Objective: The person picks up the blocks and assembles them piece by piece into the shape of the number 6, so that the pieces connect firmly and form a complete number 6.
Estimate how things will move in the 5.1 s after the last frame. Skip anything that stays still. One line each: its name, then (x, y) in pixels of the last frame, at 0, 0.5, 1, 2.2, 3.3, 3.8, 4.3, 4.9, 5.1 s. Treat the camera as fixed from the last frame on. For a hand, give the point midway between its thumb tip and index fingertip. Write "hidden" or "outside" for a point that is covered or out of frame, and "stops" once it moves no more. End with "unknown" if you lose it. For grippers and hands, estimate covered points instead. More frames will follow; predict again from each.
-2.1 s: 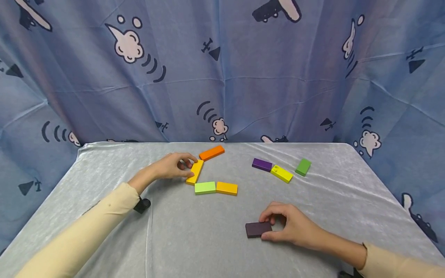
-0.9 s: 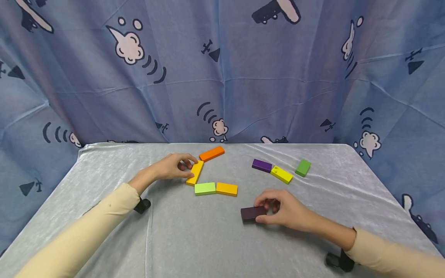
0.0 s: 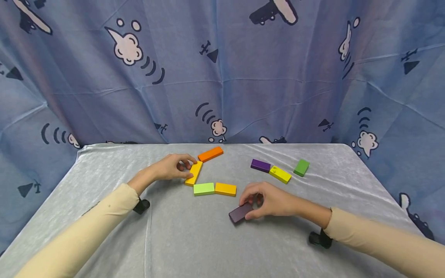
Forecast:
dark brown block: (241, 213) (239, 215) (239, 215) (236, 212) (236, 207) stops
right hand: (250, 212) (247, 213) (251, 212) (248, 212) (248, 204) (247, 202) stops

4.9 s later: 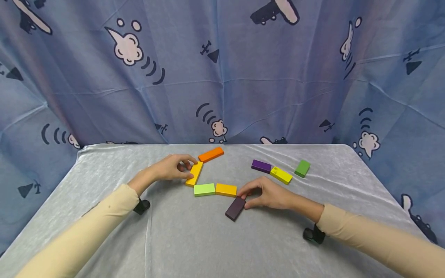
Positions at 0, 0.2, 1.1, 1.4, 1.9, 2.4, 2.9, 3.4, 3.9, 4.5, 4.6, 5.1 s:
right hand: (248, 201) (248, 201) (248, 201) (248, 200) (248, 202) (245, 209) (244, 208) (245, 209) (247, 207) (281, 179) (283, 177) (288, 174)

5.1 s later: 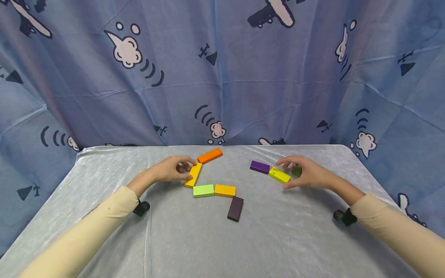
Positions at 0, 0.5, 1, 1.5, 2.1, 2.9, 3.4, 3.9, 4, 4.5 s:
bright yellow block: (280, 176) (280, 176) (279, 176) (279, 176) (279, 174) (271, 186) (265, 195) (258, 205) (258, 205) (250, 214)
right hand: (286, 175) (286, 174) (284, 176) (284, 178) (284, 175) (276, 185) (269, 194) (263, 203) (262, 204) (253, 214)

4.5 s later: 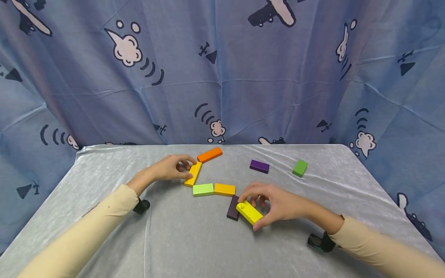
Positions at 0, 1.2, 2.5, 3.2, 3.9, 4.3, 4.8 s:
bright yellow block: (250, 213) (223, 220) (215, 218) stops
right hand: (253, 213) (227, 222) (219, 220) (218, 221) (223, 218) (227, 220) (227, 222)

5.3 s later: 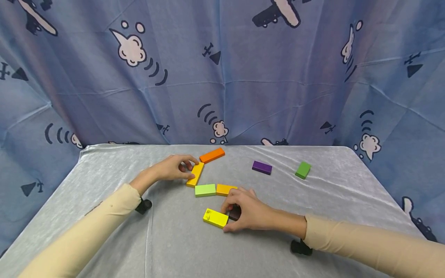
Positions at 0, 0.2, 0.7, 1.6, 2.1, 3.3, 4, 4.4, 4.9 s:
right hand: (230, 223) (231, 223) (232, 223) (236, 219) (249, 212) (286, 172) (313, 166) (312, 168) (308, 171)

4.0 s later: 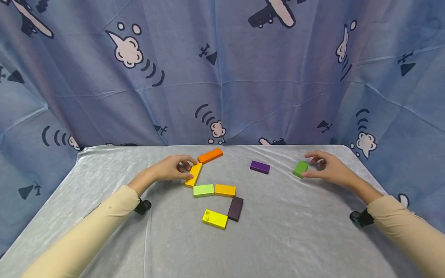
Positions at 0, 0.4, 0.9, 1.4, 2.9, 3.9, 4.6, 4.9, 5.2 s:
dark green block: (300, 168) (300, 168) (300, 168) (301, 165) (242, 181) (211, 188) (204, 186) (198, 189) (193, 191)
right hand: (310, 165) (309, 167) (306, 169) (308, 165) (250, 181) (220, 187) (212, 186) (207, 189) (202, 191)

